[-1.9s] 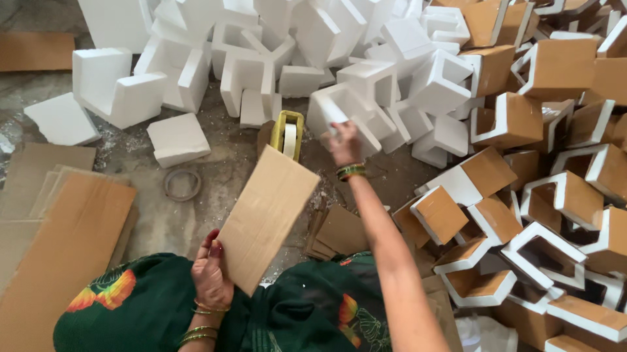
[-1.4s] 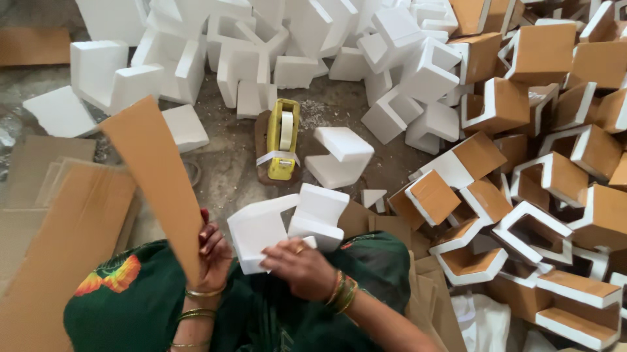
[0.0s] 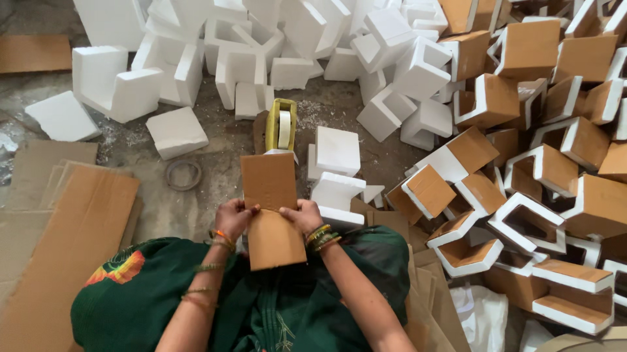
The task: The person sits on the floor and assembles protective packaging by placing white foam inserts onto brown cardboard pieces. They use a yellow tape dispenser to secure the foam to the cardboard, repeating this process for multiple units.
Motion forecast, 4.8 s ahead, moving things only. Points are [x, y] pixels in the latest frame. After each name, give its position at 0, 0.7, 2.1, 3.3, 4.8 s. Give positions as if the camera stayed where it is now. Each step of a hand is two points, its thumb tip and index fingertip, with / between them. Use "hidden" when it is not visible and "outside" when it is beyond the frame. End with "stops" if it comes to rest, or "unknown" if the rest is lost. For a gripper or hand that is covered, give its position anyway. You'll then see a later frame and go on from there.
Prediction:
short brown cardboard strip: [272, 210] [265, 213] [269, 212] [273, 222] [313, 201]
white U-shaped foam insert: hidden [265, 216] [269, 219] [274, 225] [311, 210]
long brown cardboard strip: [72, 252] [72, 252] [72, 252] [72, 252] [72, 160]
left hand: [256, 206]/[251, 206] [246, 209]/[241, 205] [265, 215]/[258, 188] [272, 226]/[245, 180] [98, 184]/[54, 156]
right hand: [281, 208]/[284, 207] [269, 212]/[279, 209] [258, 246]/[260, 240] [280, 220]/[286, 208] [302, 233]/[312, 213]

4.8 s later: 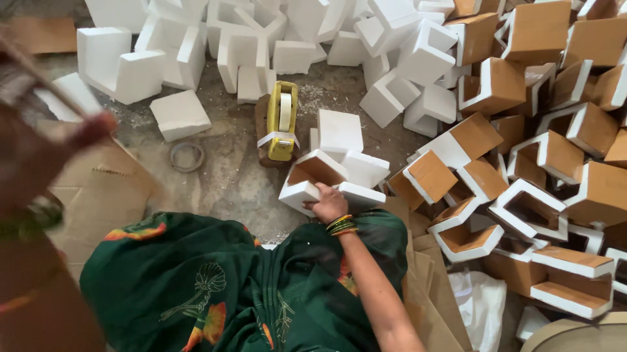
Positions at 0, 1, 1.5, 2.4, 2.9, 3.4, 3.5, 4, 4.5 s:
short brown cardboard strip: [313, 174] [286, 187] [277, 189] [266, 207] [271, 194] [270, 186] stops
white U-shaped foam insert: [312, 183] [277, 191] [273, 189] [267, 212] [266, 197] [267, 188] stops
long brown cardboard strip: [83, 122] [226, 199] [244, 189] [243, 205] [261, 228] [259, 221] [259, 222] [261, 220] [264, 221]
left hand: [108, 147]/[67, 119] [234, 211]/[228, 206] [250, 216]/[248, 201] [243, 177]/[250, 187] [264, 170]/[265, 167] [261, 166]/[259, 162] [260, 167]/[259, 163] [240, 179]/[249, 185] [237, 178]/[251, 193]
right hand: [302, 205]/[312, 186] [250, 185]/[274, 181] [241, 195]/[262, 187] [274, 244]/[263, 225] [263, 224]/[267, 206] [253, 213]/[268, 195] [254, 214]/[269, 191] [256, 212]/[267, 196] [276, 186]/[289, 171]

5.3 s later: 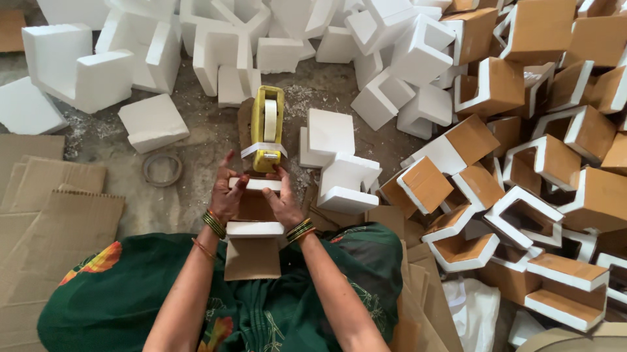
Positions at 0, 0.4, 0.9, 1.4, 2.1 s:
short brown cardboard strip: [255, 206] [260, 207] [262, 213] [269, 213] [270, 216]
white U-shaped foam insert: [255, 207] [259, 208] [258, 214] [264, 215] [265, 218]
long brown cardboard strip: [253, 252] [249, 254] [249, 260] [254, 262] [254, 266]
strip of clear tape: hidden hidden [276, 138] [276, 199] hidden
left hand: [247, 177]/[243, 172] [255, 189]/[264, 174] [256, 195]/[263, 181] [264, 203]/[262, 183] [267, 206]/[261, 187]
right hand: [264, 189]/[275, 169] [274, 181]/[277, 170] [279, 165]/[279, 163] [275, 208]/[273, 202] [277, 168]/[276, 172]

